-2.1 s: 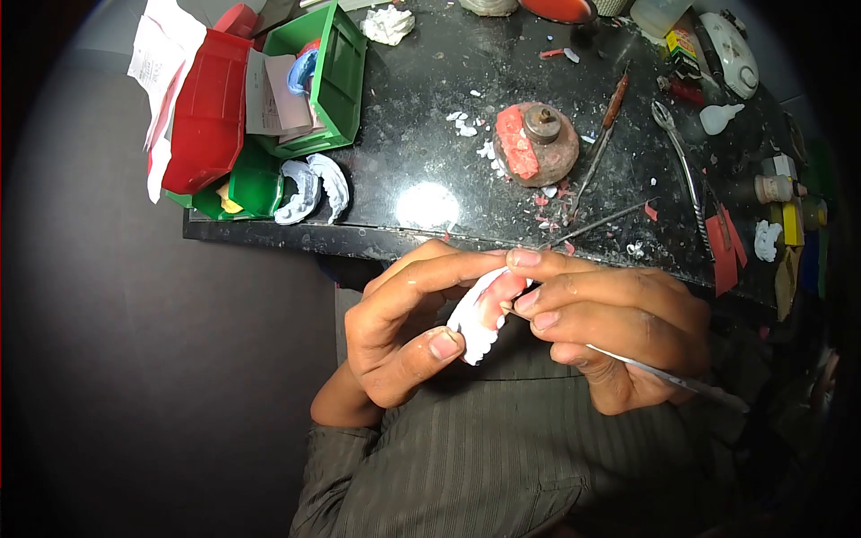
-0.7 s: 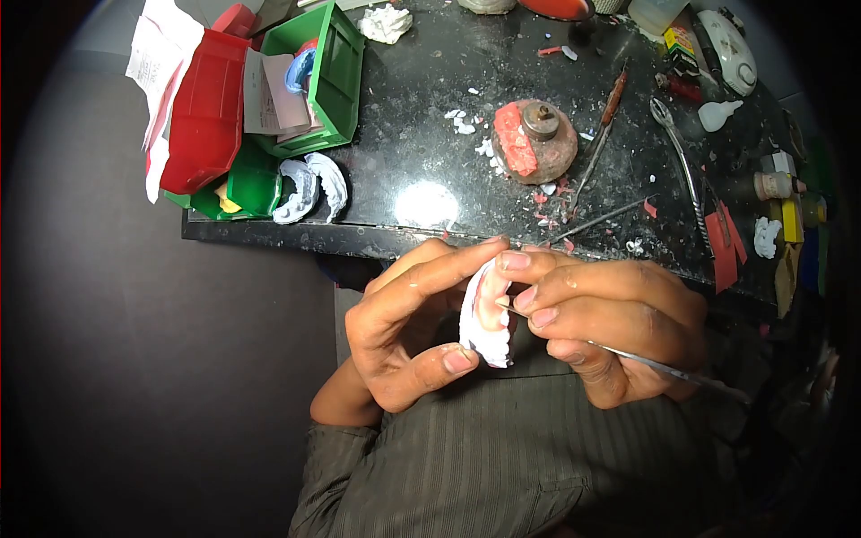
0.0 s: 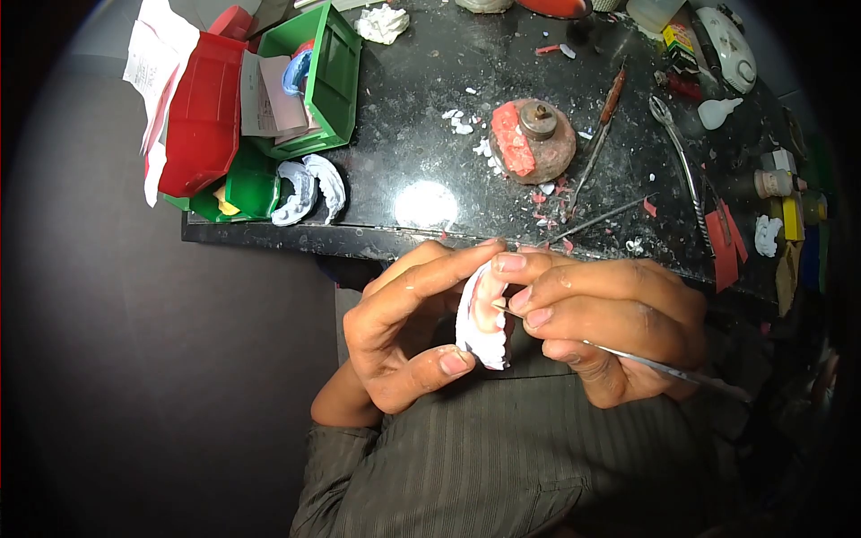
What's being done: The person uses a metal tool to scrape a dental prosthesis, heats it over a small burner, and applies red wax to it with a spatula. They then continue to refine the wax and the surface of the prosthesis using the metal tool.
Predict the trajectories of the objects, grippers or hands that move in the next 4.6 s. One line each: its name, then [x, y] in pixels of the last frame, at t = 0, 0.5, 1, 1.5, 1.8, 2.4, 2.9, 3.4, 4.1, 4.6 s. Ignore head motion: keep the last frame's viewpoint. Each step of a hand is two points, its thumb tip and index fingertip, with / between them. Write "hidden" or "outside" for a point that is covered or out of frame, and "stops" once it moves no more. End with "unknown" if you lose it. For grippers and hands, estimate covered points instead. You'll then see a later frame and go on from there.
white dental cast with pink wax denture: [482, 316] [481, 317] [481, 317] [480, 297] [474, 283] [477, 291] [477, 291] [478, 291] [470, 291] [471, 293]
flat-handled metal carving tool: [635, 356] [638, 352] [636, 353] [650, 326] [636, 347] [623, 390] [621, 383] [623, 376] [683, 334] [655, 328]
left hand: [477, 364]/[481, 237] [474, 364]/[483, 240] [475, 367]/[481, 242] [488, 344]/[461, 217] [504, 317]/[427, 267] [512, 318]/[440, 304] [511, 316]/[438, 302] [509, 313]/[440, 302] [500, 326]/[419, 262] [495, 335]/[424, 234]
right hand: [556, 351]/[555, 312] [559, 350]/[558, 311] [557, 345]/[555, 314] [586, 329]/[576, 295] [561, 339]/[566, 302] [525, 351]/[532, 324] [525, 350]/[533, 323] [530, 345]/[535, 320] [621, 404]/[613, 304] [584, 375]/[597, 276]

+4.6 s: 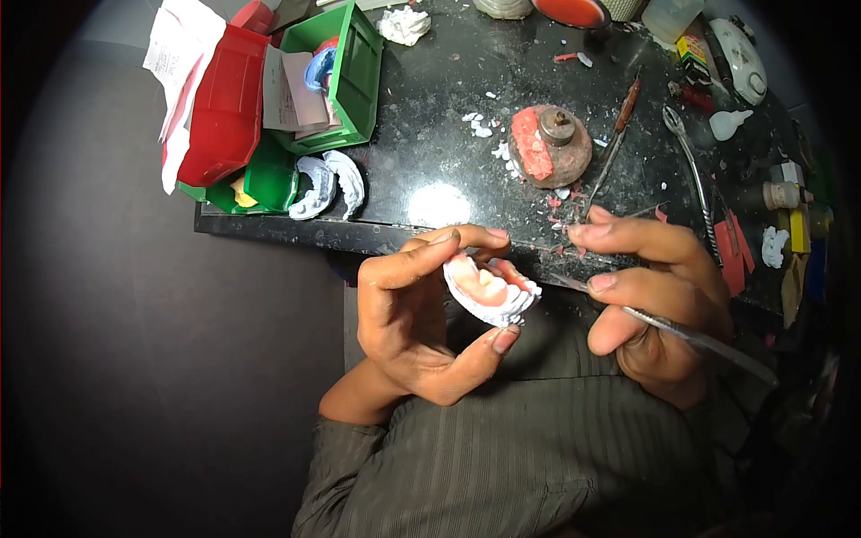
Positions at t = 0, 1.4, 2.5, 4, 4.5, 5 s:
white dental cast with pink wax denture: [491, 289] [498, 284] [492, 285] [487, 291] [476, 271] [468, 240]
flat-handled metal carving tool: [666, 325] [638, 310] [625, 329] [624, 332] [620, 282] [707, 184]
left hand: [512, 332]/[449, 230] [504, 324]/[466, 220] [516, 316]/[458, 247] [515, 326]/[445, 262] [506, 304]/[431, 249] [465, 273]/[436, 182]
right hand: [599, 369]/[613, 276] [579, 303]/[573, 287] [553, 344]/[553, 307] [550, 339]/[552, 317] [586, 306]/[559, 294] [687, 192]/[677, 223]

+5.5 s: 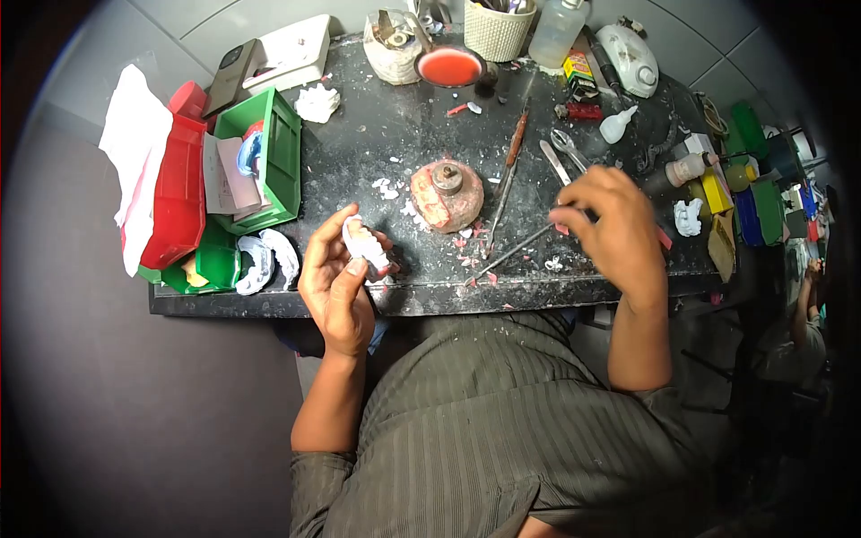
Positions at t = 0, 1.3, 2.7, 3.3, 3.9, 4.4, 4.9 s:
white dental cast with pink wax denture: [367, 247] [371, 287] [364, 255] [387, 244] [394, 249] stops
thin double-ended metal spatula: [522, 246] [555, 137] [517, 85] [499, 154] [432, 243] [422, 251] [419, 253]
left hand: [359, 262]/[352, 206] [333, 284]/[391, 266] [334, 266]/[375, 224] [386, 267]/[374, 210] [397, 268]/[381, 218] stops
right hand: [566, 205]/[582, 207] [596, 117]/[587, 109] [551, 86]/[559, 70] [553, 140]/[563, 117] [515, 214]/[529, 185] [492, 233]/[505, 203] [491, 233]/[505, 205]

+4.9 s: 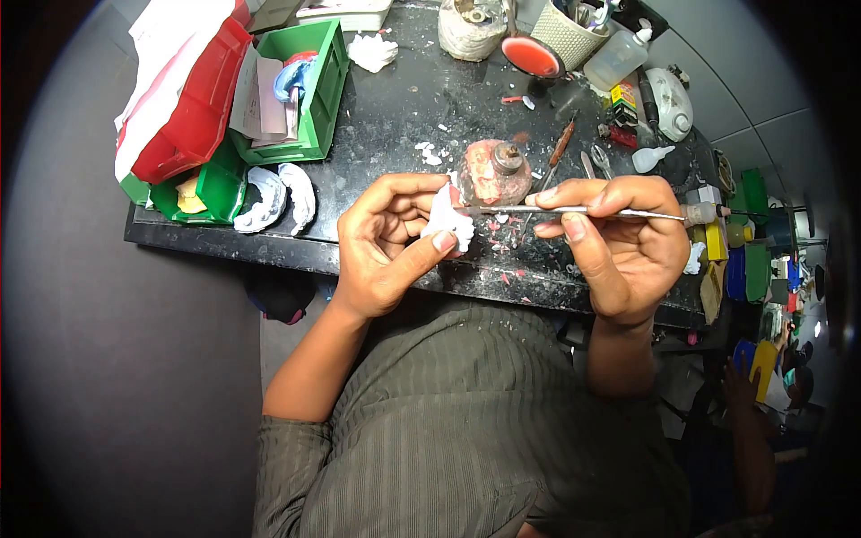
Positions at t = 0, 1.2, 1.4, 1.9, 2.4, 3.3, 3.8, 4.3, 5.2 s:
white dental cast with pink wax denture: [449, 218] [448, 220] [459, 245] [444, 127] [488, 121] [496, 163] [478, 207] [478, 233] [422, 221]
thin double-ended metal spatula: [572, 208] [603, 201] [631, 188] [634, 198] [637, 218] [628, 219] [627, 213] [633, 209] [635, 208]
left hand: [448, 234]/[443, 181] [439, 242]/[443, 183] [455, 288]/[442, 193] [448, 161]/[432, 85] [483, 155]/[496, 88] [528, 199]/[432, 99] [478, 238]/[425, 129] [470, 293]/[441, 165] [316, 199]/[441, 168]
right hand: [574, 218]/[598, 195] [629, 208]/[644, 187] [653, 200]/[665, 178] [668, 213]/[648, 214] [678, 237]/[667, 217] [669, 238]/[651, 237] [664, 232]/[647, 238] [664, 226]/[651, 221] [660, 223]/[654, 212]

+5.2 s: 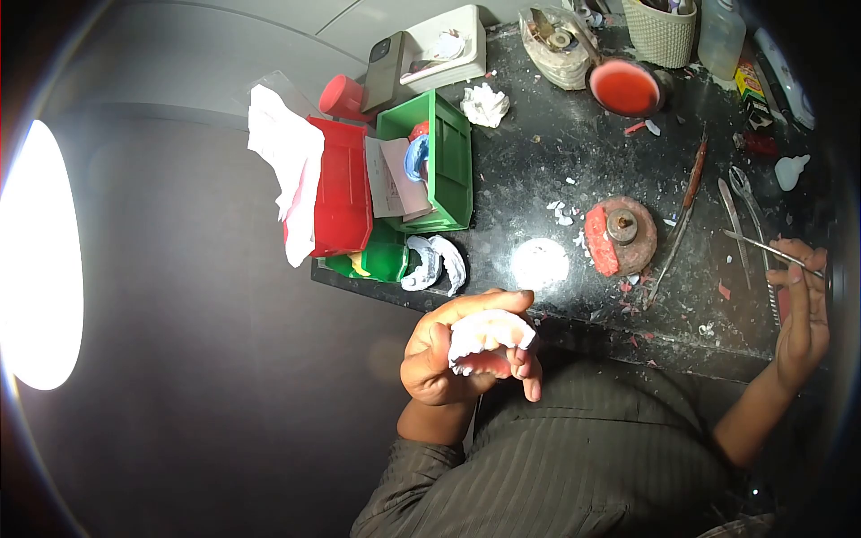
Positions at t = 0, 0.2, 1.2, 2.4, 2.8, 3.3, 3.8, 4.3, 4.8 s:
white dental cast with pink wax denture: [490, 342] [489, 342] [548, 319] [616, 338] [640, 299] [642, 232] [562, 211] [510, 172] [517, 167]
thin double-ended metal spatula: [775, 252] [775, 251] [740, 265] [709, 266] stops
wooden-handled wax knife: [691, 190] [691, 190] [691, 190] [691, 190] [682, 198] [717, 151] [741, 150] [754, 146] [768, 149]
left hand: [410, 331]/[513, 288] [410, 335]/[512, 288] [519, 298]/[544, 294] [586, 357]/[621, 309] [613, 316]/[646, 278] [614, 202]/[643, 223] [525, 180]/[582, 184] [473, 146]/[526, 135] [481, 139]/[532, 125]
right hand: [798, 274]/[793, 258] [798, 272]/[794, 254] [753, 260]/[765, 222] [717, 276]/[731, 261] [690, 177]/[697, 161] [723, 154]/[718, 151] [734, 130]/[739, 123] [747, 137]/[752, 122] [766, 142]/[764, 130]

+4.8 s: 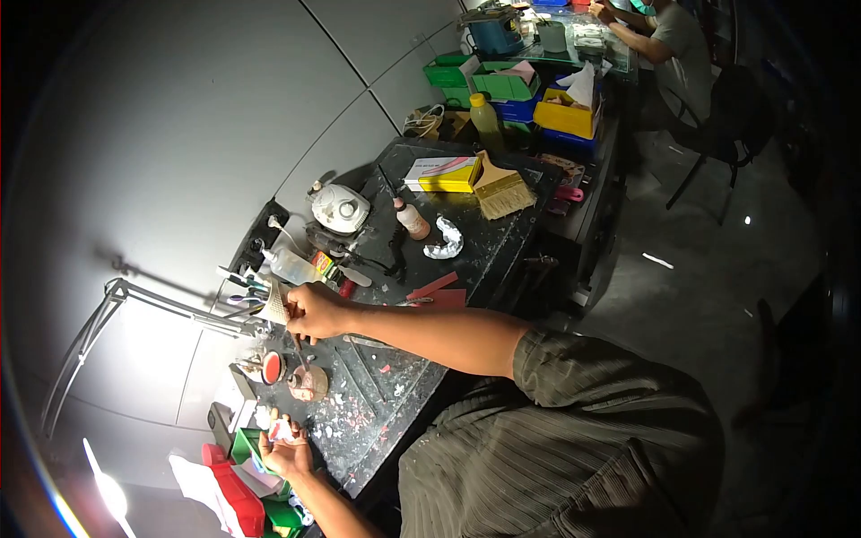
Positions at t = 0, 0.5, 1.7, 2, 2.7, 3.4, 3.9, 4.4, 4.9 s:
wooden-handled wax knife: [293, 327] [289, 335] [282, 343] [280, 352] [277, 338] [279, 338] [288, 342] stops
right hand: [290, 327]/[291, 321] [285, 334]/[288, 328] [285, 339]/[281, 334] [283, 340]/[277, 337] [278, 328]/[276, 324] [283, 323]/[282, 321] [288, 325]/[289, 326] stops

